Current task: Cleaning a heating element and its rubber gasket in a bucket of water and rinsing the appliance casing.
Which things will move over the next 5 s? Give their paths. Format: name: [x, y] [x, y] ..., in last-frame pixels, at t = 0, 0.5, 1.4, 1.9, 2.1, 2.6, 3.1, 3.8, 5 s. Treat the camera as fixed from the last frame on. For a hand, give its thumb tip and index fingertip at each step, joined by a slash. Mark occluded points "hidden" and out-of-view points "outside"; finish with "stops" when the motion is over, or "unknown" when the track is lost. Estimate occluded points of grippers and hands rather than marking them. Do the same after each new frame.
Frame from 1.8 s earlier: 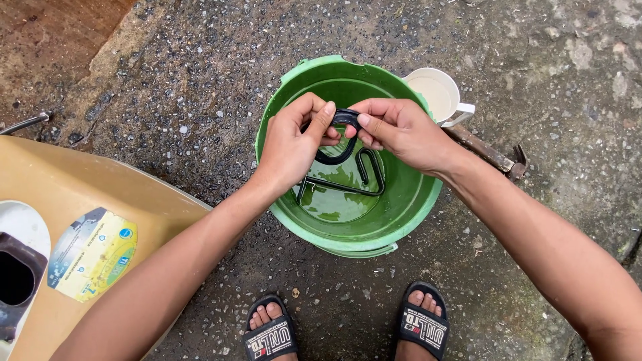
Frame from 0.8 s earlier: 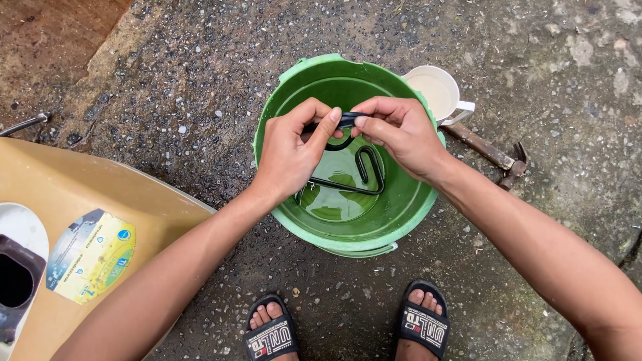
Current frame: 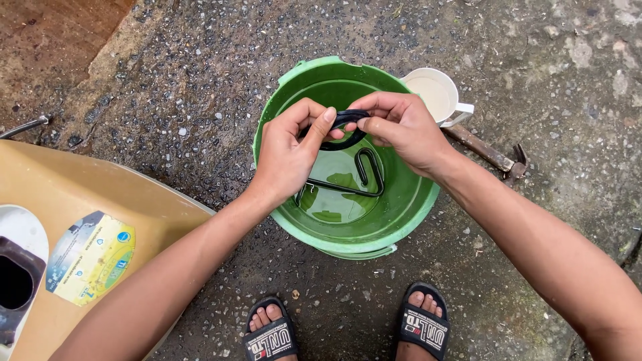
black oval rubber gasket: [335, 129] [367, 139] [367, 141] [366, 143] [363, 147] [359, 151] [361, 157] [359, 161] [333, 149]
left hand: [332, 108]/[338, 123] [349, 127]/[351, 127] [349, 127]/[353, 136] [347, 129]/[350, 138] [345, 129]/[350, 140] [337, 126]/[344, 129] [344, 124]/[353, 136] [342, 127]/[351, 139] [290, 119]/[301, 110]
right hand: [357, 124]/[346, 113] [353, 121]/[350, 110] [364, 117]/[359, 116] [363, 118]/[356, 117] [363, 120]/[361, 107] [356, 121]/[351, 116] [353, 135]/[350, 119] [356, 138]/[352, 122] [344, 159]/[344, 160]

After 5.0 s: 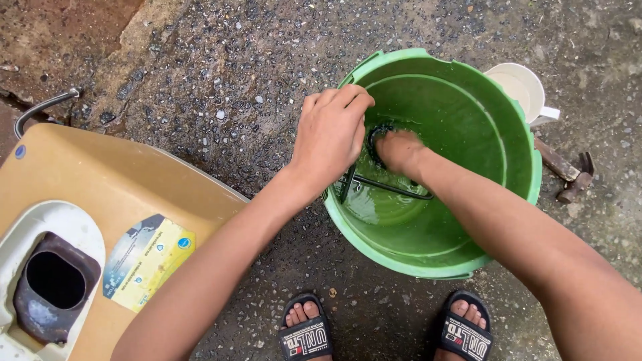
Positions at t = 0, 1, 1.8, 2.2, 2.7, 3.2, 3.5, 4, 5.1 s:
black oval rubber gasket: [379, 143] [371, 149] [384, 156] [382, 147] [379, 135] [382, 147] [377, 158] [362, 167] [375, 158]
left hand: [359, 118]/[373, 108] [370, 120]/[372, 119] [369, 120]/[371, 122] stops
right hand: [391, 155]/[389, 156] [385, 151]/[385, 156] [383, 140]/[385, 137] [386, 149]/[395, 137] [380, 153]/[374, 125] [385, 140]/[380, 127] [381, 155]/[382, 136] [361, 171]/[364, 138] [388, 137]/[386, 137]

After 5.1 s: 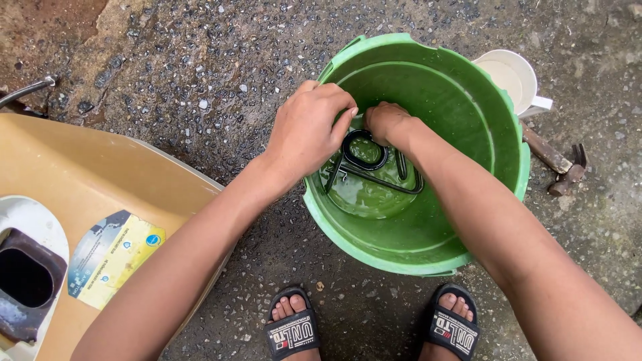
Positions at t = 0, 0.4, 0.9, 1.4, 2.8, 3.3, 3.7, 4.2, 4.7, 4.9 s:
black oval rubber gasket: [364, 150] [369, 138] [416, 111] [519, 91] hidden hidden hidden hidden hidden hidden
bent metal heating element: [379, 179] [379, 179] [379, 179] [388, 181] [284, 63] outside outside outside outside outside
green plastic bucket: [416, 155] [411, 156] [411, 162] [411, 162] [397, 175] [389, 103] [218, 12] [17, 76] outside outside
left hand: [349, 111]/[349, 115] [350, 110]/[350, 116] [353, 109]/[349, 110] [348, 154]/[356, 152] [191, 106]/[188, 102] [32, 132]/[53, 151] outside outside outside outside
right hand: [378, 129]/[375, 128] [390, 119]/[381, 120] [447, 110]/[446, 100] [533, 73]/[545, 55] [473, 224]/[467, 211] [472, 207]/[465, 173] [337, 98]/[335, 46] [62, 125]/[48, 61] [12, 154]/outside [1, 160]/outside

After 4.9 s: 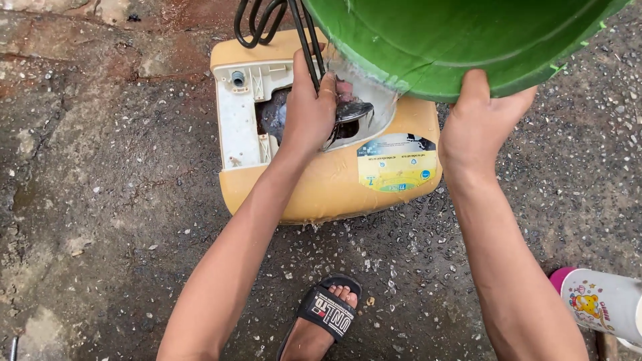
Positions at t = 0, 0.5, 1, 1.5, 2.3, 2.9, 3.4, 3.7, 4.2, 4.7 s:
black oval rubber gasket: hidden hidden hidden hidden hidden [595, 336] outside outside [384, 125] [371, 91]
bent metal heating element: [307, 46] [288, 47] [273, 54] [287, 51] [311, 69] [313, 107] [311, 40] [335, 94] [326, 106] [326, 106]
green plastic bucket: [461, 40] [427, 41] [417, 49] [497, 52] [601, 221] [596, 227] stops
left hand: [327, 74]/[327, 57] [315, 73]/[321, 74] [297, 73]/[300, 71] [310, 76]/[313, 76] [314, 76]/[318, 64] [306, 73]/[307, 82] [292, 69]/[294, 60] [295, 110]/[289, 102] [312, 59]/[313, 57] [366, 57]/[369, 53]
right hand: [475, 69]/[512, 43] [447, 62]/[513, 29] [435, 84]/[535, 28] [527, 79]/[570, 64] [619, 302]/[603, 290] [622, 306]/[582, 299] [572, 360]/[553, 346] [530, 334]/[513, 346] [409, 101]/[388, 89] [600, 235]/[584, 225]

